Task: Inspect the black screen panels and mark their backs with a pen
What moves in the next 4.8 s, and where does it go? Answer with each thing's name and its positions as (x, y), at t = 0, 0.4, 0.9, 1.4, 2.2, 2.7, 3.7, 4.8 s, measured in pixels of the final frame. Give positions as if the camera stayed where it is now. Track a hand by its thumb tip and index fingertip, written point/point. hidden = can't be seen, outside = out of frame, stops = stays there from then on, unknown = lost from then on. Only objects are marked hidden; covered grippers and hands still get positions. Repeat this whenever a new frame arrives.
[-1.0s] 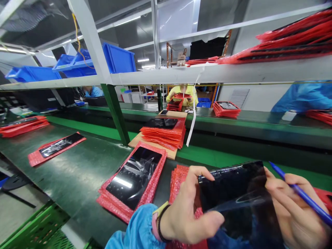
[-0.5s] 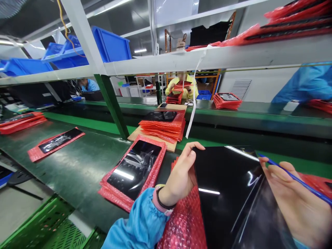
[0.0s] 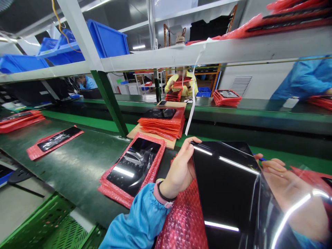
blue pen: (263, 160) (303, 182) (314, 200) (249, 182) (243, 233) (247, 233) (253, 242) (259, 238)
black screen panel: (233, 197) (235, 194) (242, 208) (210, 213) (207, 218) (209, 217) (133, 169) (138, 171)
red bubble-wrap sleeve: (183, 220) (183, 220) (183, 220) (183, 220) (183, 220) (220, 222) (134, 172) (138, 171)
left hand: (194, 144)/(199, 143) (190, 149)/(204, 150) (194, 151)/(196, 146) (187, 163)/(187, 161) (178, 189)/(174, 183) (192, 185)/(190, 172) (132, 155)/(129, 151) (192, 200)/(194, 188)
right hand: (269, 165)/(280, 167) (260, 176)/(284, 166) (268, 170)/(292, 161) (234, 173)/(232, 172) (222, 213)/(220, 199) (223, 213)/(222, 200) (248, 219)/(217, 203) (220, 213)/(223, 230)

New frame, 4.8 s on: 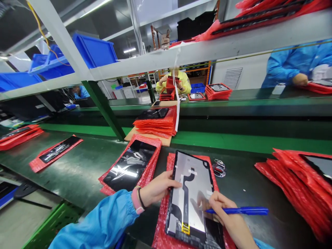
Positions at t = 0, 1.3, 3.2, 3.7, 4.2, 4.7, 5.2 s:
blue pen: (239, 211) (263, 186) hidden hidden (285, 173) (246, 181) (258, 186)
black screen panel: (193, 199) (193, 159) (227, 155) (268, 157) (198, 141) (182, 133) (186, 142)
left hand: (183, 188)/(184, 178) (177, 150)/(172, 135) (190, 144)/(189, 148) (194, 149)/(194, 152) (156, 148)/(156, 149) (149, 150)/(150, 149) (147, 134)/(147, 131)
right hand: (206, 195)/(211, 210) (216, 159)/(219, 167) unknown

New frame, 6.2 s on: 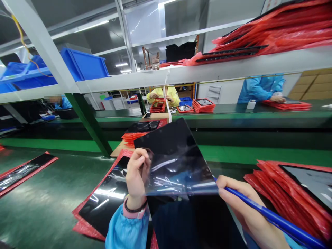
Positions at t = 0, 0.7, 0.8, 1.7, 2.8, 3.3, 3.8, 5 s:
blue pen: (272, 217) (239, 207) (237, 209) (254, 214) (260, 169) (251, 168) (244, 162) (276, 179)
black screen panel: (182, 190) (189, 191) (189, 191) (193, 192) (207, 192) (201, 188) (199, 194) (204, 199)
left hand: (145, 156)/(147, 160) (152, 168)/(162, 170) (153, 169)/(163, 171) (165, 176)/(172, 179) (188, 201)/(164, 169) (176, 200)/(169, 152) (166, 161)/(165, 143) (180, 178)/(178, 160)
right hand: (219, 185)/(225, 205) (206, 201)/(231, 160) (205, 203)/(235, 164) (214, 215)/(229, 188) (239, 177)/(253, 170) (231, 169)/(242, 163) (235, 163)/(245, 161) (242, 168)/(262, 156)

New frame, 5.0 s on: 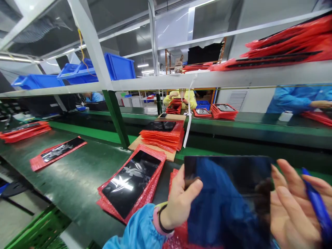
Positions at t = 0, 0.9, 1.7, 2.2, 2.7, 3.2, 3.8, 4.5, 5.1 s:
blue pen: (317, 202) (250, 202) (232, 246) (232, 244) (238, 241) (241, 247) outside outside outside
black screen panel: (228, 202) (198, 228) (197, 227) (196, 227) (181, 222) (130, 181) (136, 178) stops
black screen panel: hidden hidden hidden hidden (199, 227) (199, 227) (199, 227) (202, 232) (212, 209)
red bubble-wrap sleeve: (177, 232) (177, 232) (177, 232) (199, 227) (182, 225) (131, 183) (137, 179) stops
left hand: (201, 179)/(198, 162) (182, 190)/(172, 171) (173, 215)/(173, 200) (177, 212)/(171, 203) (168, 203)/(172, 178) (128, 167)/(133, 158) (172, 197)/(175, 192) (181, 202)/(179, 196) (196, 181)/(193, 170)
right hand: (273, 183)/(301, 173) (233, 189)/(234, 186) (214, 231)/(212, 223) (214, 231)/(212, 223) (222, 235)/(218, 225) (238, 230)/(217, 216) (211, 236)/outside (215, 229)/(226, 247) (277, 207)/(254, 197)

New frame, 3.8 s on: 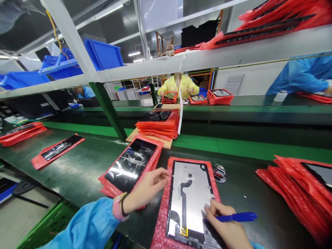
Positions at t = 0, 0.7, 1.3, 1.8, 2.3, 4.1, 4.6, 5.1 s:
blue pen: (234, 217) (236, 215) (290, 214) (278, 181) (274, 170) (293, 192) (297, 190) (300, 189)
black screen panel: (190, 202) (193, 203) (200, 184) (207, 157) (200, 154) (233, 162) (266, 164) (208, 146)
left hand: (166, 178)/(169, 174) (176, 182)/(174, 178) (187, 162)/(185, 153) (187, 140)/(183, 129) (180, 138)/(178, 129) (220, 204)/(232, 208) (194, 148)/(193, 153) (158, 140)/(158, 138)
right hand: (203, 206)/(216, 220) (206, 201)/(215, 214) (259, 177)/(240, 171) (232, 163)/(226, 151) (229, 155)/(223, 147) (252, 171)/(235, 159) unknown

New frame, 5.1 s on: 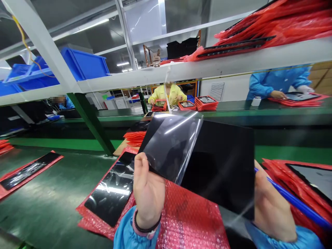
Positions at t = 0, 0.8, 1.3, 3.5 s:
blue pen: (295, 201) (280, 214) (287, 220) (278, 184)
black screen panel: (200, 163) (179, 163) (178, 179) (214, 197)
left hand: (145, 157)/(144, 155) (131, 152)/(131, 151) (133, 149)/(134, 151) (188, 200)/(166, 155)
right hand: (252, 169)/(233, 152) (220, 187)/(217, 178) (229, 186)/(244, 212) (239, 170)/(265, 173)

